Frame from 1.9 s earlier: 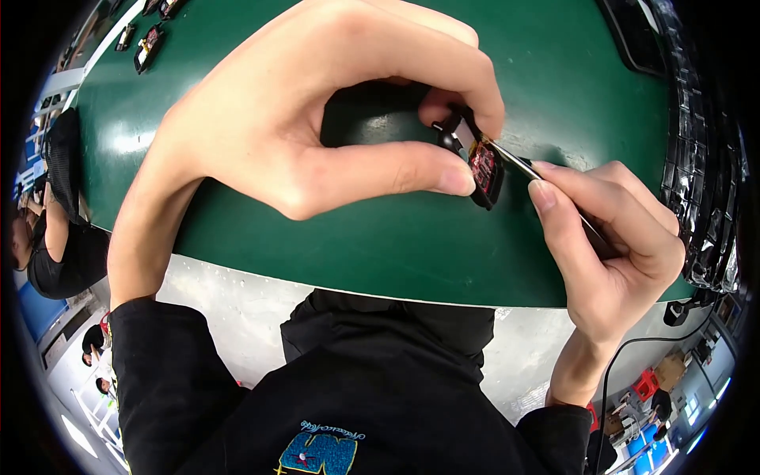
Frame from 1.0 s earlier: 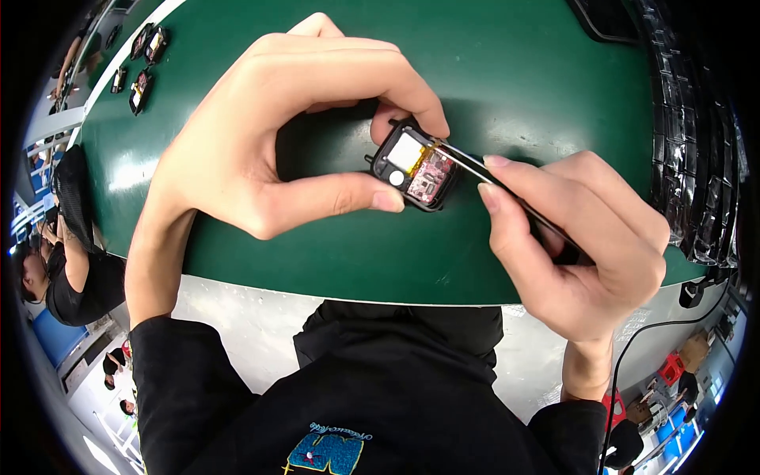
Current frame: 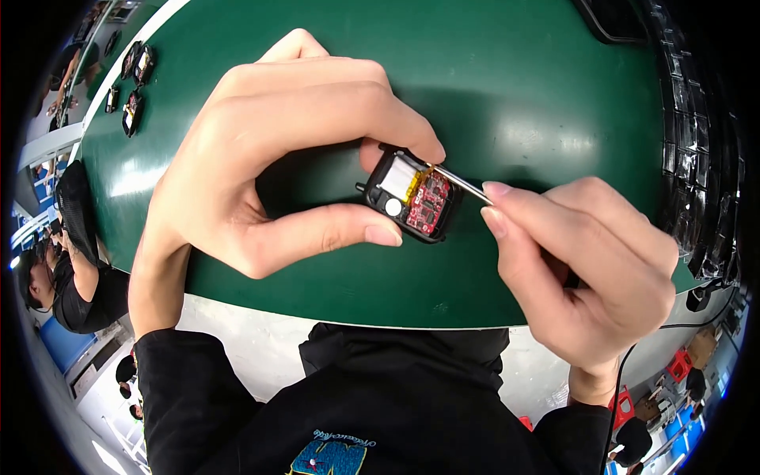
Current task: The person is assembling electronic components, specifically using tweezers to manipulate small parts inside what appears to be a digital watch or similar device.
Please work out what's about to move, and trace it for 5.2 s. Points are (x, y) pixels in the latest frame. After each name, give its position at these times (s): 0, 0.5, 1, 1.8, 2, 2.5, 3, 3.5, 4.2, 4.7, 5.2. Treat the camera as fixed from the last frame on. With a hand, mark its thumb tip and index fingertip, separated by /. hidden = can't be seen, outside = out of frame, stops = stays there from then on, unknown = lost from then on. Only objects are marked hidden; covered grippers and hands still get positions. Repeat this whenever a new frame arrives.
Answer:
metal tweezers: (477, 192) (495, 188) (492, 194) (549, 183) (544, 194) (561, 170) (536, 172) (535, 174) (553, 170) (516, 191) (505, 185)
open black watch case with red circuit board: (411, 195) (405, 184) (403, 185) (402, 175) (392, 179) hidden hidden hidden hidden hidden hidden
open black watch case with red circuit board: hidden hidden hidden hidden hidden hidden hidden hidden (379, 84) (409, 158) (409, 155)
left hand: (378, 255)/(402, 153) (359, 238)/(403, 138) (353, 242)/(399, 137) (374, 211)/(414, 134) (379, 213)/(407, 141) unknown
right hand: (506, 207)/(501, 187) (508, 200)/(498, 177) (504, 202)/(494, 179) (533, 178)/(543, 150) (527, 176)/(537, 149) (541, 155)/(547, 127) (526, 160)/(530, 129) (524, 163)/(529, 140) (541, 162)/(549, 142) (515, 195)/(518, 182) (498, 180)/(495, 161)

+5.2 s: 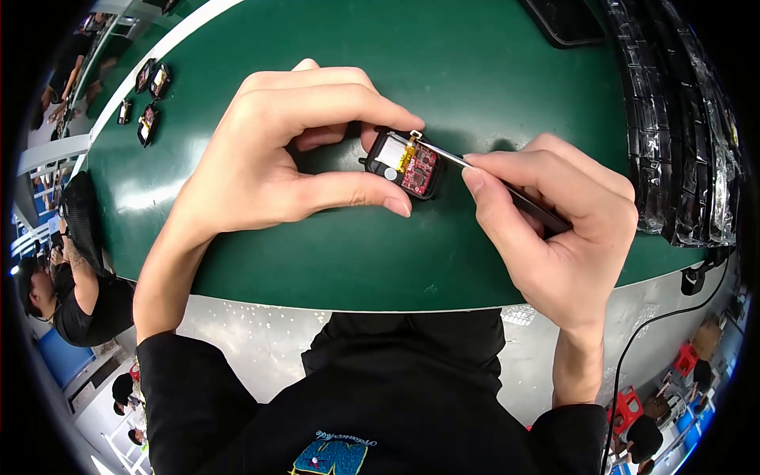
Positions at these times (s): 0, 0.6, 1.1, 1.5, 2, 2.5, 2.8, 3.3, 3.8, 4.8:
metal tweezers: (487, 180) (457, 155) (474, 174) (472, 180) (470, 182) (479, 196) (495, 183) (536, 187) (520, 175) (517, 164)
open black watch case with red circuit board: (405, 163) (408, 157) (397, 171) (395, 176) (396, 177) (395, 181) (395, 174) (534, 103) (729, 195) (729, 195)
open black watch case with red circuit board: outside outside outside outside outside outside outside outside outside (326, 4)
left hand: (384, 221)/(413, 121) (387, 216)/(404, 117) (358, 239)/(393, 128) (361, 241)/(393, 134) (366, 237)/(388, 140) (374, 243)/(399, 152) (382, 220)/(409, 140) (511, 172)/(544, 52) unknown
right hand: (481, 178)/(477, 161) (477, 174)/(473, 150) (487, 189)/(477, 167) (482, 190)/(472, 171) (480, 193)/(471, 171) (482, 195)/(467, 178) (495, 181)/(491, 163) (510, 161)/(514, 140) (504, 166)/(504, 143) (505, 155)/(507, 135)

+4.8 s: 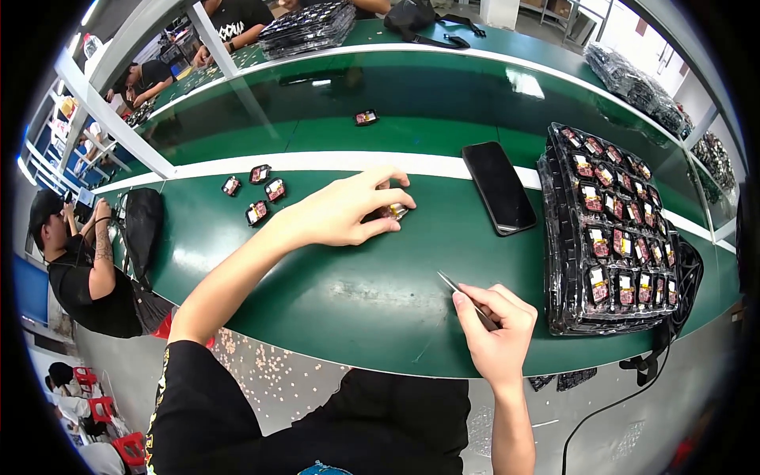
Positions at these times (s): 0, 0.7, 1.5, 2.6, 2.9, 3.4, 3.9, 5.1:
metal tweezers: (467, 300) (494, 278) (465, 303) (439, 305) (450, 314) (448, 315) (446, 315) (489, 286)
open black watch case with red circuit board: (393, 211) (384, 219) (373, 228) stops
open black watch case with red circuit board: (366, 118) (431, 256) (419, 298) (417, 299) (412, 302) stops
left hand: (398, 228)/(407, 206) (414, 255)/(440, 233) (397, 328)/(421, 286) (400, 334)/(413, 287) (389, 336)/(410, 286) (393, 338)/(414, 289) (390, 337)/(412, 291) (378, 321)/(406, 279)
right hand: (461, 296)/(463, 286) (492, 291)/(497, 278) (469, 311)/(469, 302) (455, 317)/(450, 303) (456, 319)/(451, 308) (452, 320)/(447, 309) (451, 322)/(447, 311) (494, 294)/(493, 283)

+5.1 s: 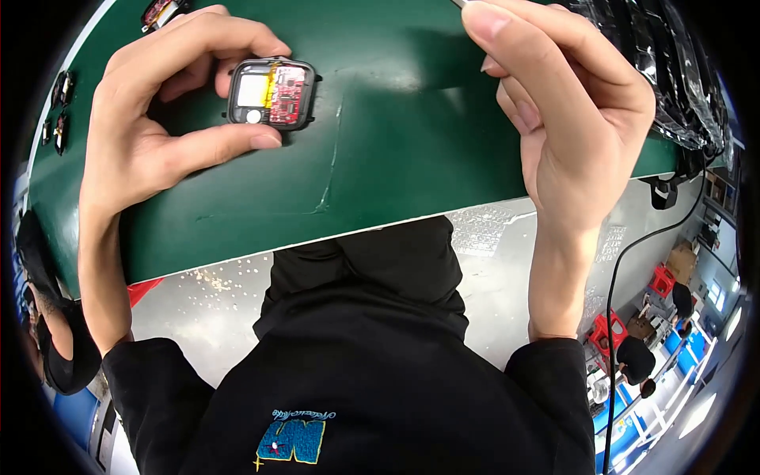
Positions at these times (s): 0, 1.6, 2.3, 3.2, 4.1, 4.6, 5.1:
metal tweezers: (461, 4) hidden (382, 97) (372, 88) (369, 102) (377, 103) (427, 74)
open black watch case with red circuit board: (164, 11) (239, 90) (257, 104) (253, 96) (236, 110) (224, 109) (193, 2)
open black watch case with red circuit board: (271, 94) outside stops
left hand: (250, 152)/(267, 52) (255, 148)/(279, 46) (269, 176)/(286, 71) (266, 174)/(278, 67) (260, 191)/(271, 84) (268, 184)/(277, 79) (231, 54)/outside

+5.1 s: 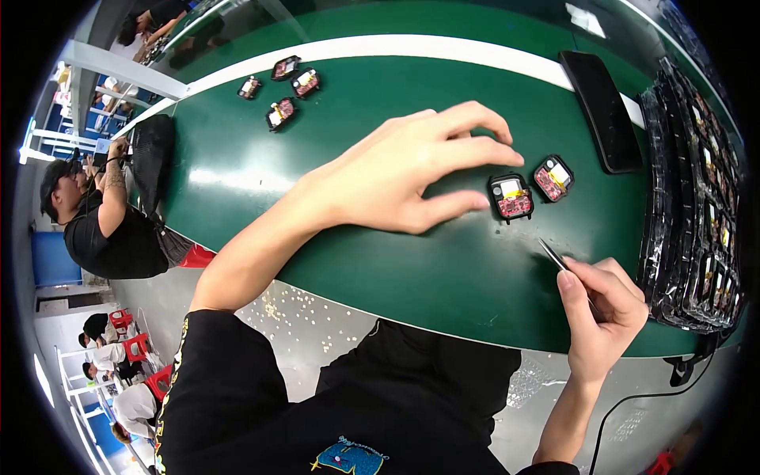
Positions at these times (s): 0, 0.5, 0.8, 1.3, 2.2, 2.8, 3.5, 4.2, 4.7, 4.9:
metal tweezers: (563, 266) (563, 262) (561, 261) (557, 271) (534, 269) (534, 273) (532, 275) (530, 277) (530, 279) (540, 277)
open black watch case with red circuit board: (306, 82) (325, 84) (474, 208) (492, 248) (496, 255) (488, 258) stops
left hand: (470, 192)/(505, 159) (324, 101)/(320, 71) (465, 236)/(478, 184) (462, 273)/(500, 224) (468, 290)/(499, 227) (449, 292)/(486, 227) (448, 294)/(483, 229) (455, 298)/(490, 240) stops
right hand: (560, 274)/(569, 256) (558, 271)/(566, 255) (557, 270)/(567, 253) (552, 277)/(558, 260) (540, 277)/(543, 260) (539, 283)/(538, 266) (537, 284)/(534, 268) (534, 285)/(532, 269) (533, 286)/(530, 273) (544, 284)/(544, 270)

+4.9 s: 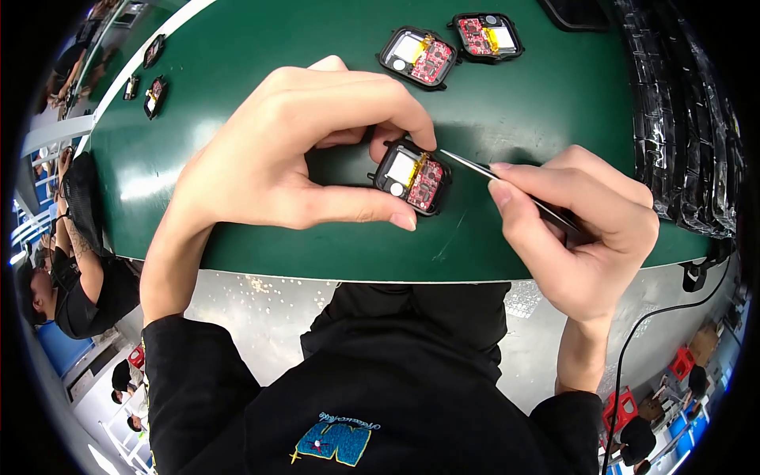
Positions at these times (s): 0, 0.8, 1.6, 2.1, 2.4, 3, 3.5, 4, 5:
metal tweezers: (501, 182) (536, 155) (524, 153) (532, 158) (524, 165) (504, 171) (496, 166) (472, 154) (488, 185)
open black watch case with red circuit board: (411, 178) (440, 40) stops
open black watch case with red circuit board: (154, 50) (154, 50) (372, 125) (445, 172) (444, 181) (432, 162) (426, 152) (419, 158) (409, 175)
left hand: (392, 233)/(421, 145) (399, 63)/outside (343, 155)/(407, 74) (407, 204)/(455, 134) (401, 210)/(437, 136) (398, 202)/(426, 127) (390, 190)/(424, 117) (383, 201)/(416, 122) (374, 221)/(403, 142)
right hand: (511, 191)/(504, 171) (534, 170)/(542, 143) (525, 167)/(532, 140) (527, 165)/(533, 137) (518, 173)/(522, 151) (503, 175)/(497, 161) (502, 174)/(497, 148) (494, 169)/(488, 146) (490, 190)/(482, 172)

